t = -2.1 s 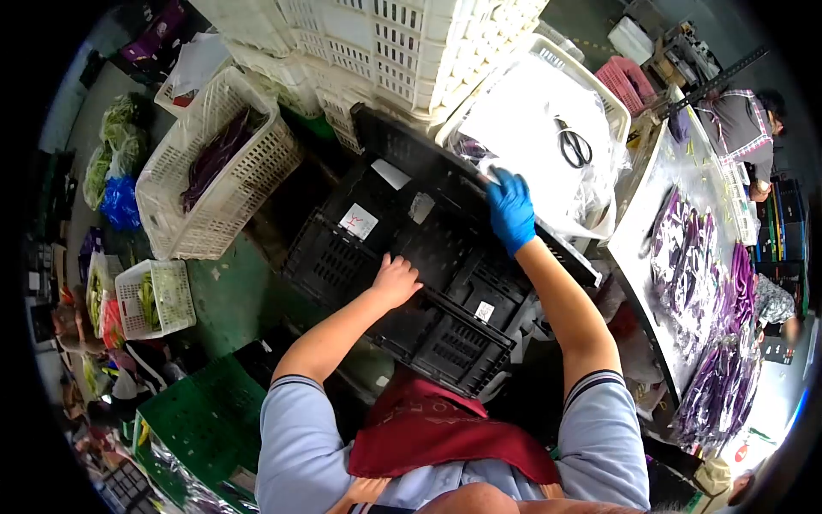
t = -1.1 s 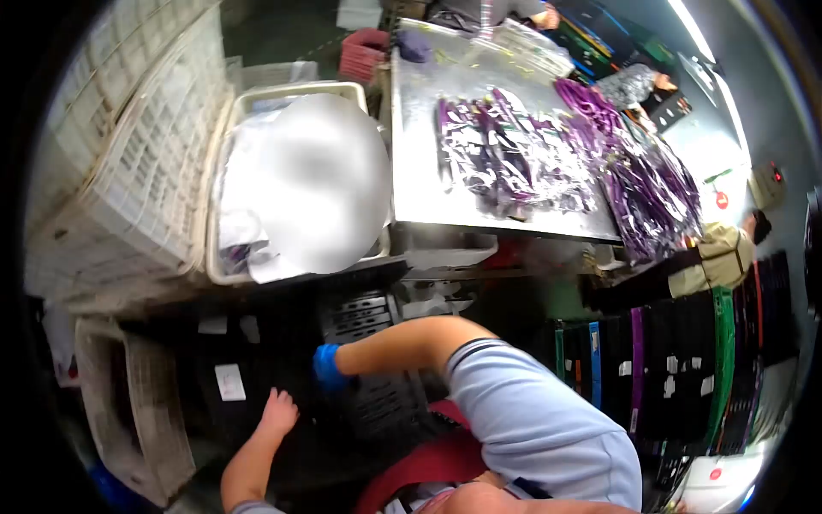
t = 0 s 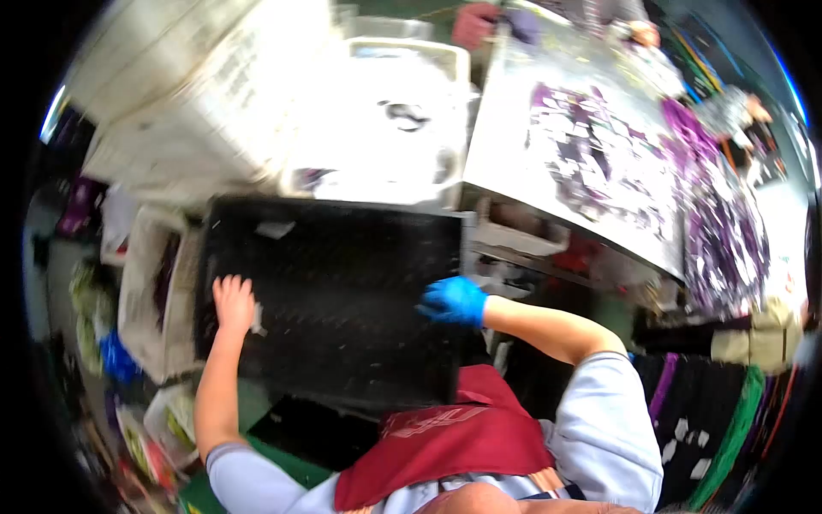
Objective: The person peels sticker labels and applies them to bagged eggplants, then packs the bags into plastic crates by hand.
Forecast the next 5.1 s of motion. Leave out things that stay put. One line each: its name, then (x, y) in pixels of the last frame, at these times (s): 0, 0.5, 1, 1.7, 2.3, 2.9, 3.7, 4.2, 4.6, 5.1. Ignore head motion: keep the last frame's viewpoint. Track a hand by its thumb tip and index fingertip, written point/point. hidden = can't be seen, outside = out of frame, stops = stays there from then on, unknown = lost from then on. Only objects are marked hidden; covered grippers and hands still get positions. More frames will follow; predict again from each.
labeled bag of eggplants: (584, 157) (584, 157) (591, 150) (397, 243) (288, 332) (280, 330) stops
labeled bag of eggplants: hidden (625, 144) (614, 148) (537, 148) (303, 282) (296, 293) (288, 294) stops
labeled bag of eggplants: (547, 139) (547, 139) (547, 139) hidden hidden hidden (555, 131) (498, 128) (319, 292) hidden
labeled bag of thick eggplants: hidden hidden hidden hidden hidden hidden (603, 153) (602, 145) (462, 165) (337, 267)
left hand: (250, 295)/(247, 281) (465, 171)/(462, 159) (601, 142)/(587, 140) (383, 257)/(362, 247) (287, 343)/(281, 355) (308, 336)/(287, 353) (558, 136)/(544, 135) (504, 147)/(485, 137) (313, 300)/(306, 297) (273, 298)/(296, 259)
right hand: (425, 310)/(434, 305) (642, 143)/(647, 142) (622, 147)/(617, 155) (590, 161)/(565, 132) (298, 272)/(292, 260) (337, 287)/(335, 280) (593, 164)/(607, 165) (620, 143)/(617, 135) (522, 158)/(504, 132) (400, 270)/(372, 245)

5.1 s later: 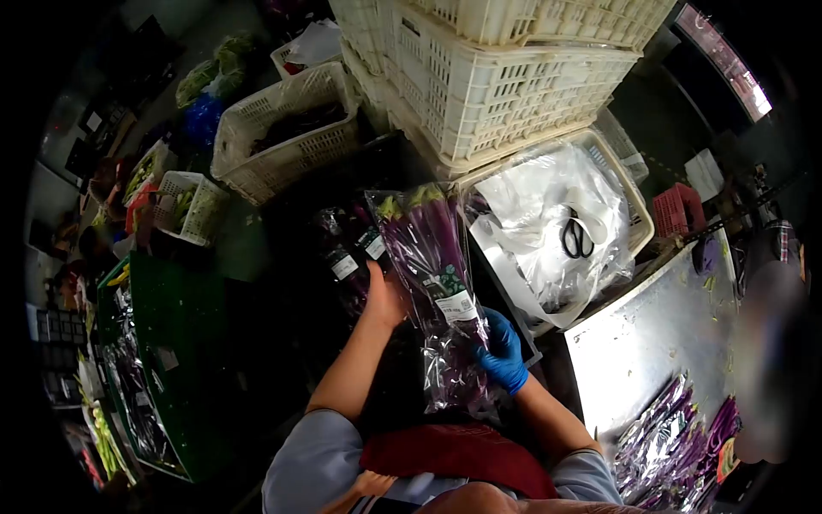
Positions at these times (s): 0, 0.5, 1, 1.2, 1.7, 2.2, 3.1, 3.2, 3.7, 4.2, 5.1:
labeled bag of thick eggplants: (439, 296) (420, 314) (426, 327) (420, 327) (409, 330) (474, 329) (736, 465) (732, 469) (724, 471) stops
left hand: (374, 257)/(418, 253) (397, 298)/(400, 281) (391, 316)/(395, 298) (384, 317)/(389, 302) (369, 302)/(385, 292) (420, 274)/(447, 273) (709, 391)/(703, 393) (705, 384)/(699, 387) (691, 373)/(686, 374) (689, 378)/(683, 377) (686, 379)/(681, 382)
right hand: (474, 347)/(478, 313) (456, 353)/(449, 330) (457, 367)/(449, 337) (455, 372)/(449, 338) (446, 371)/(442, 338) (479, 395)/(463, 354) (729, 469)/(735, 458) (728, 470)/(731, 462) (724, 473)/(724, 470) stops

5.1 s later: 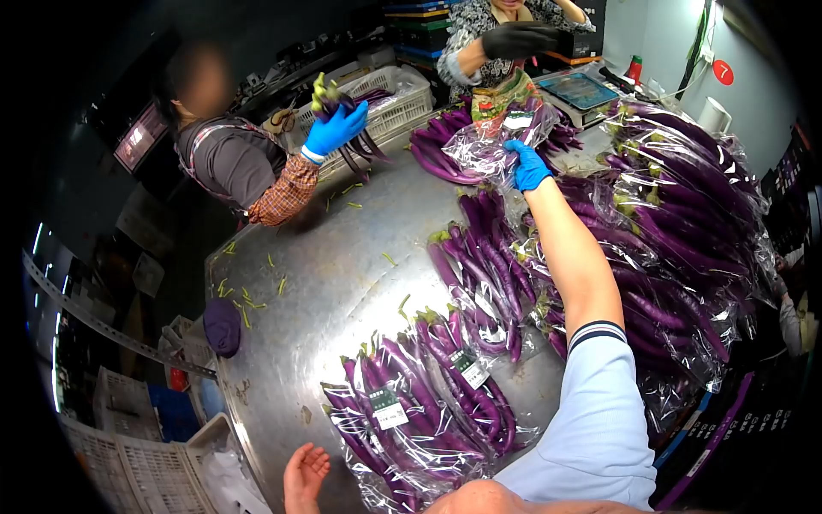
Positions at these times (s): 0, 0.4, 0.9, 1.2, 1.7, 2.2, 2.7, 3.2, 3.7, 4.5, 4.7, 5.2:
labeled bag of thick eggplants: (501, 141) (501, 139) (527, 45) (527, 45) hidden hidden hidden hidden hidden hidden hidden hidden
labeled bag of eggplants: (357, 439) (357, 439) (357, 439) (357, 439) (357, 439) (357, 439) (368, 468) (398, 447) outside outside outside outside
labeled bag of eggplants: (403, 418) (403, 418) (403, 418) (403, 418) (403, 418) (409, 416) (418, 436) (436, 437) (356, 468) outside outside outside
left hand: (301, 450)/(310, 446) (303, 449)/(312, 446) (309, 447)/(319, 446) (310, 450)/(319, 447) (318, 461)/(326, 458) (359, 465)/(362, 461) (362, 475)/(346, 462) (390, 454)/(381, 444) outside outside outside unknown
right hand: (504, 143)/(501, 143) (505, 143)/(502, 143) (524, 108)/(506, 118) (497, 119)/(486, 126) (382, 212)/(369, 218) (424, 420)/(436, 396) (451, 432)/(452, 408) (460, 439)/(450, 410) (382, 483)/(367, 450) outside outside outside

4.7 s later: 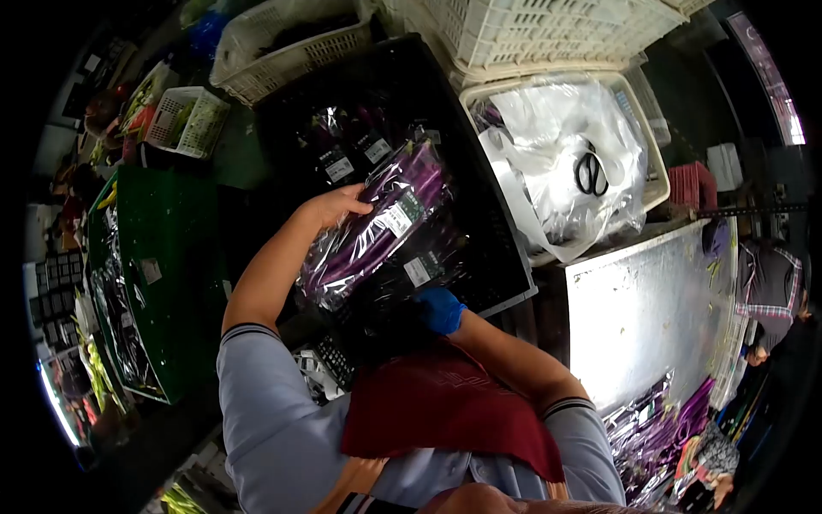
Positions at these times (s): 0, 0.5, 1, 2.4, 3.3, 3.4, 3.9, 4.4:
labeled bag of eggplants: (379, 225) (364, 172) (400, 252) hidden (428, 243) stops
labeled bag of eggplants: (411, 276) (410, 276) (436, 275) stops
labeled bag of eggplants: hidden hidden hidden (628, 369) (609, 289) (552, 251) (344, 145) (491, 142)
labeled bag of eggplants: hidden hidden hidden (650, 408) (661, 324) (649, 291) (593, 221) (641, 295)
left hand: (372, 208)/(382, 193) (342, 164)/(354, 143) (404, 242)/(410, 224) (637, 381)/(635, 367) (614, 329)/(622, 280) (559, 293)/(557, 239) (339, 151)/(334, 131) (488, 160)/(484, 128)
right hand: (415, 293)/(403, 287) (434, 258)/(424, 243) (458, 274)/(458, 272) (628, 411)/(647, 413) (633, 360)/(641, 324) (619, 342)/(624, 299) (582, 269)/(585, 231) (629, 317)/(632, 296)

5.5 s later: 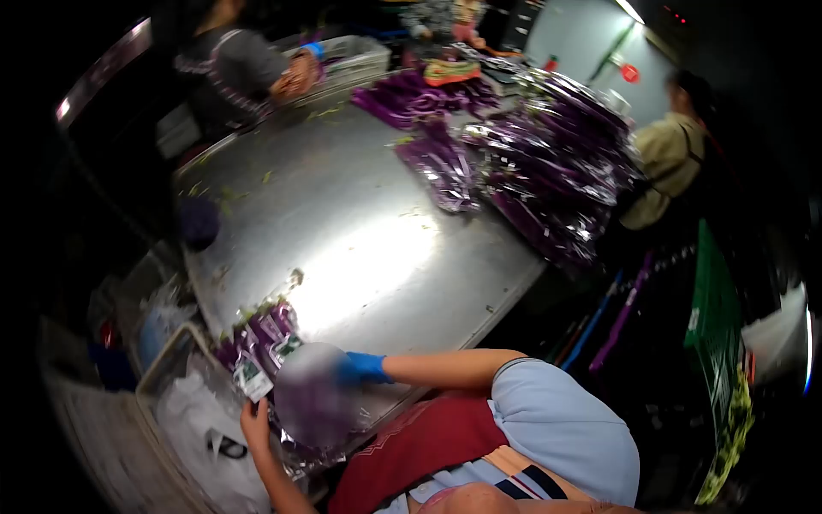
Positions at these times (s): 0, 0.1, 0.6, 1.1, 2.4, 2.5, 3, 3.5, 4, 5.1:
strip of sticker labels: hidden hidden hidden (503, 420) (462, 399) (470, 399) (488, 390) (523, 364) (545, 383) (463, 315)
unlabeled bag of eggplants: (433, 173) (433, 173) (433, 173) (433, 173) (433, 173) (433, 173) (433, 173) (433, 173) (433, 173) (412, 190)
left hand: (264, 401)/(258, 396) (247, 400)/(232, 397) (427, 397)/(415, 365) (419, 395)/(421, 364) (416, 390)/(413, 367) (409, 396)/(408, 376) (494, 396)/(487, 386) (465, 283)/(476, 279) (537, 374)/(544, 385) (454, 312)/(462, 310)
right hand: (330, 374)/(327, 371) (366, 363)/(364, 358) (469, 397)/(472, 398) (486, 428)/(491, 427) (460, 424)/(453, 415) (472, 432)/(463, 419) (547, 353)/(518, 355) (548, 379)/(524, 378) (576, 352)/(559, 344) (433, 236)/(420, 226)

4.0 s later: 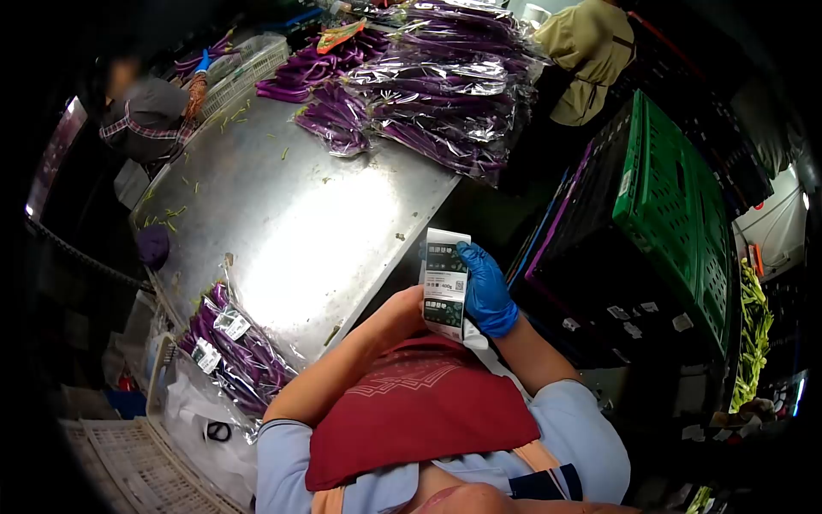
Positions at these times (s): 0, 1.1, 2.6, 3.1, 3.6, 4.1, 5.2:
strip of sticker labels: (446, 289) (364, 243) (354, 263) (347, 244) (353, 247) (367, 231) (382, 257)
unlabeled bag of eggplants: (327, 126) (315, 152) (268, 247) (269, 257) stops
unlabeled bag of eggplants: (347, 113) (347, 113) (347, 113) (311, 219) (317, 224) stops
left hand: (436, 281)/(456, 294) (354, 241)/(364, 239) (347, 268)/(356, 266) (339, 244)/(348, 241) (346, 247)/(354, 243) (361, 250)/(373, 247) (375, 270)/(386, 273)
right hand: (464, 247)/(443, 243) (342, 183)/(328, 178) (271, 267)/(255, 256) (297, 218)/(294, 193) (285, 267)/(268, 261) (357, 216)/(361, 216) (371, 219)/(365, 211)

